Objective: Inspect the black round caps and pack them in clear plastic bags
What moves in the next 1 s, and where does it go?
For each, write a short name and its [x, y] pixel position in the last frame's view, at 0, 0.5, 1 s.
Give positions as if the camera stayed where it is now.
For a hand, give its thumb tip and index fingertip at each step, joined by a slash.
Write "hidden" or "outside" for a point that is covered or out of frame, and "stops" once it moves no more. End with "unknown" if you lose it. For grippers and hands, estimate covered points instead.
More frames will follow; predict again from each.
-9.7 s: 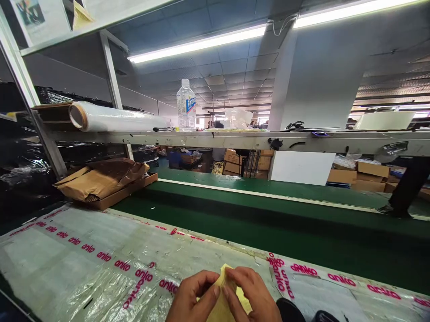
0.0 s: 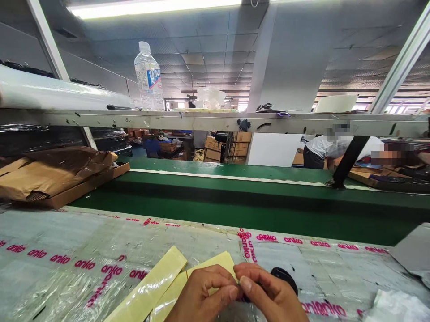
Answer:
small clear sticker: [239, 285] [243, 287] [276, 281]
left hand: [242, 289]/[248, 302] [248, 289]/[250, 315] [247, 297]/[240, 270]

